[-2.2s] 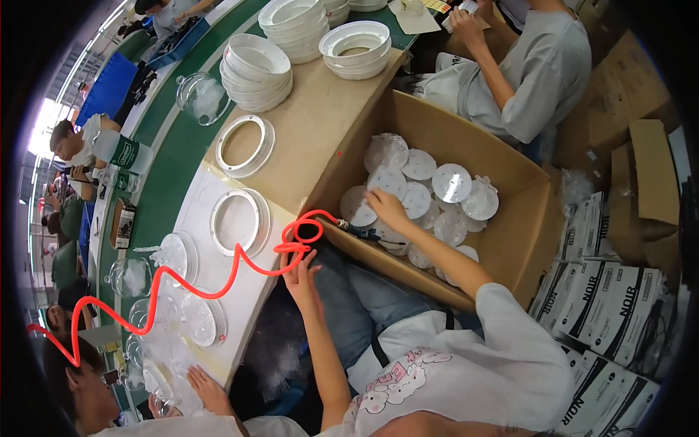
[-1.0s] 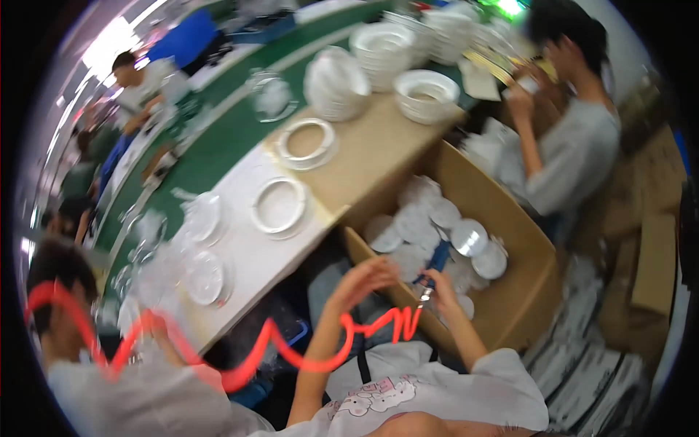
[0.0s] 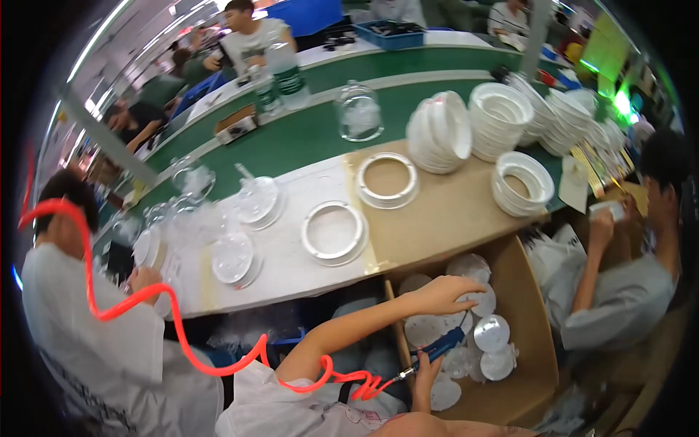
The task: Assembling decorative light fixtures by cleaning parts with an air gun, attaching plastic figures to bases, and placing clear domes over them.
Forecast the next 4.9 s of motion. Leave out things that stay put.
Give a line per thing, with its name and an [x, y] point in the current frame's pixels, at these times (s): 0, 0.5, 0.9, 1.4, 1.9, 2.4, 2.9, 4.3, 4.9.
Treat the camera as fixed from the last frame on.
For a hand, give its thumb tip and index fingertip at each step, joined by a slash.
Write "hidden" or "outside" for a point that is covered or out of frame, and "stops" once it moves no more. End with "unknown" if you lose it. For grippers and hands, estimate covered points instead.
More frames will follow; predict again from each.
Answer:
blue air gun with red coiled hose: [442, 344] [425, 342] [407, 342] [406, 332] [405, 332] [407, 331] [404, 336] [427, 356] [447, 374]
clear dome with cotton: [358, 113] [358, 113] [358, 113] [358, 113] [358, 113] [358, 113] [321, 123] [313, 166] [313, 166]
left hand: [473, 305]/[483, 290] [292, 301]/[299, 294] [298, 293]/[305, 286] [294, 284]/[300, 276] [272, 254]/[281, 243] [314, 129]/[282, 126] [333, 128]/[283, 118] [335, 214]/[297, 189] [459, 274]/[453, 255]
right hand: [421, 352]/[428, 345] [402, 349]/[418, 334] [384, 351]/[403, 334] [388, 342]/[396, 333] [385, 342]/[398, 331] [385, 341]/[399, 330] [377, 343]/[390, 333] [400, 363]/[410, 354] [421, 382]/[432, 375]

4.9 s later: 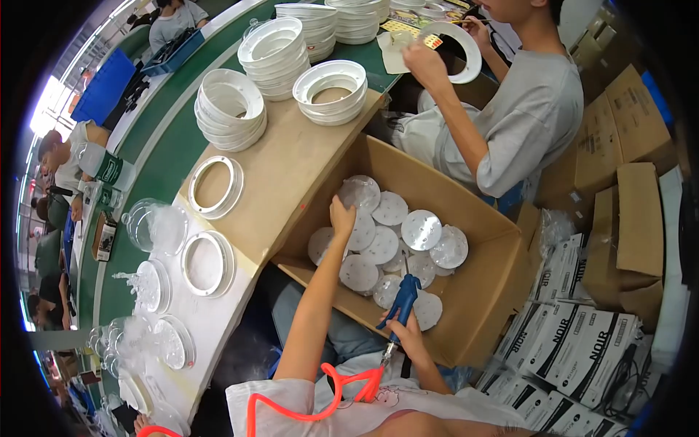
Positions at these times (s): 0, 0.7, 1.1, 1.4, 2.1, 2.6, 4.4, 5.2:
blue air gun with red coiled hose: [404, 298] [395, 282] [380, 303] [370, 309] [385, 295] [367, 299] [373, 293] [385, 285]
clear cross figure on white disc: [359, 194] [356, 183] [356, 227] [347, 229] [345, 227] [344, 226] [346, 223] [350, 229]
left hand: [352, 204]/[335, 192] [350, 189]/[352, 181] [342, 205]/[339, 196] [343, 214]/[342, 204] [339, 211]/[338, 200] [337, 212]/[336, 201] [337, 211]/[336, 201] [345, 216]/[345, 207]
right hand: [388, 321]/[393, 307] [380, 309]/[384, 289] [378, 335]/[375, 308] [367, 345]/[364, 313] [378, 323]/[376, 301] [366, 329]/[361, 305] [370, 323]/[371, 303] [380, 311]/[379, 293]

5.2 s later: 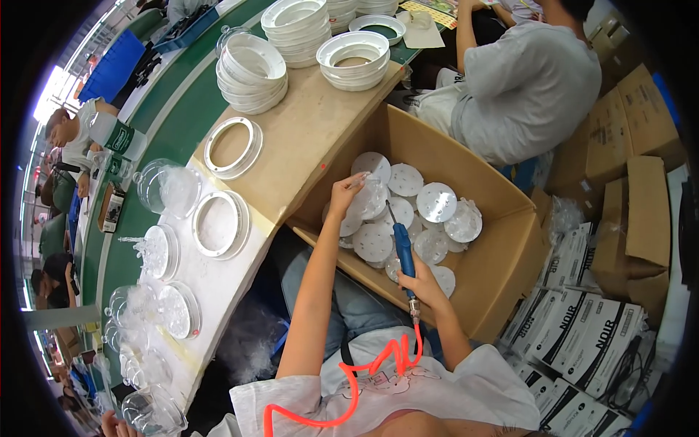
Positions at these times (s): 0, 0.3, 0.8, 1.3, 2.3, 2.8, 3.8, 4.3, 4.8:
blue air gun with red coiled hose: [404, 251] [389, 255] [406, 253] [379, 265] [397, 257] [396, 253] [380, 261] hidden hidden
clear cross figure on white disc: [368, 197] [370, 202] [369, 197] [379, 200] [365, 195] [365, 195] [337, 215] [272, 224] [249, 216]
left hand: [364, 183]/[365, 174] [367, 185]/[369, 178] [363, 181]/[364, 172] [363, 179]/[365, 172] [363, 184]/[364, 174] [365, 185]/[365, 174] [333, 185]/[336, 169] [267, 198]/[265, 186] [237, 193]/[215, 187]
right hand: [398, 277]/[398, 260] [387, 283]/[385, 267] [398, 277]/[400, 265] [382, 290]/[379, 273] [397, 282]/[399, 267] [397, 276]/[401, 266] [364, 250]/[374, 260] [276, 220]/[266, 185] [242, 196]/[234, 179]

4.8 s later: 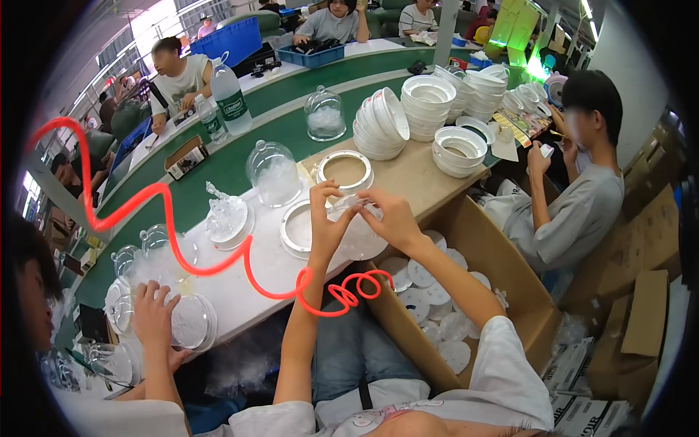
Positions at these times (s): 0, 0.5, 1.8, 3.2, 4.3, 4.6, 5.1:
clear cross figure on white disc: [358, 229] [363, 226] [352, 146] [336, 191] [310, 220] stops
left hand: [357, 208]/[342, 193] [323, 217]/[334, 206] [303, 156]/[324, 135] [299, 195]/[315, 176] [330, 257]/[287, 242] [326, 257]/[287, 243] unknown
right hand: [361, 211]/[360, 195] [368, 199]/[371, 182] [401, 141]/[383, 128] [340, 175]/[335, 148] [311, 192]/[313, 180] [306, 192]/[310, 179] [308, 186]/[308, 176]

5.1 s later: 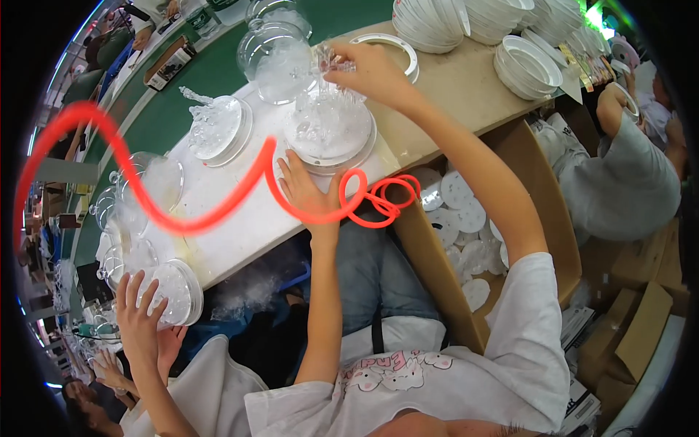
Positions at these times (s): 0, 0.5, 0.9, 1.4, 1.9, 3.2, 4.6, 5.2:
clear cross figure on white disc: [330, 121] [331, 123] [332, 125] [332, 126] [338, 89] [308, 137] [306, 142] [312, 137]
white ring base: [336, 141] [334, 141] [335, 141] [336, 140] [317, 134] [318, 153] stops
right hand: [329, 77]/[328, 64] [327, 79]/[327, 64] [324, 86]/[324, 71] [326, 85]/[329, 72] [364, 49]/[366, 39] [311, 90]/[317, 75] [302, 107]/[306, 87] [302, 106]/[299, 87]

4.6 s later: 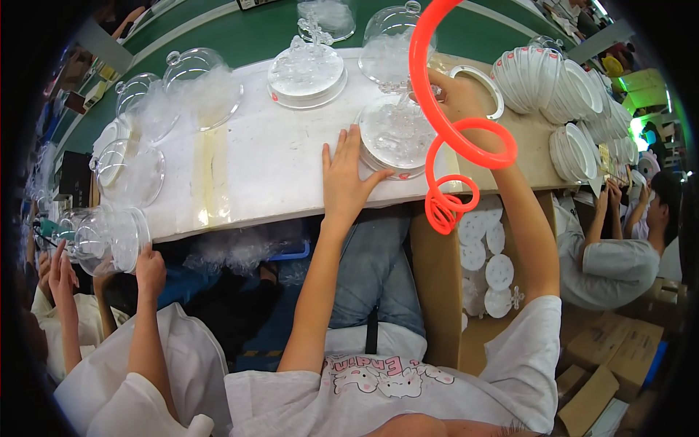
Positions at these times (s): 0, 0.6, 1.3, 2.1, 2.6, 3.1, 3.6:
clear cross figure on white disc: [399, 129] [400, 127] [402, 127] [396, 130] [389, 133] [289, 162] [262, 152]
white ring base: [396, 143] [402, 144] [406, 142] [405, 141] [393, 146] [294, 171] [262, 161]
left hand: [391, 173]/[355, 128] [386, 172]/[356, 129] [379, 171]/[358, 128] [369, 168]/[357, 127] [376, 181]/[346, 135] [278, 209]/[244, 171] [242, 206]/[209, 187]
right hand: [414, 97]/[422, 83] [409, 97]/[412, 79] [422, 111]/[427, 75] [435, 133]/[429, 109] [428, 144]/[422, 131] [363, 159]/[344, 146] [491, 216]/[487, 211]

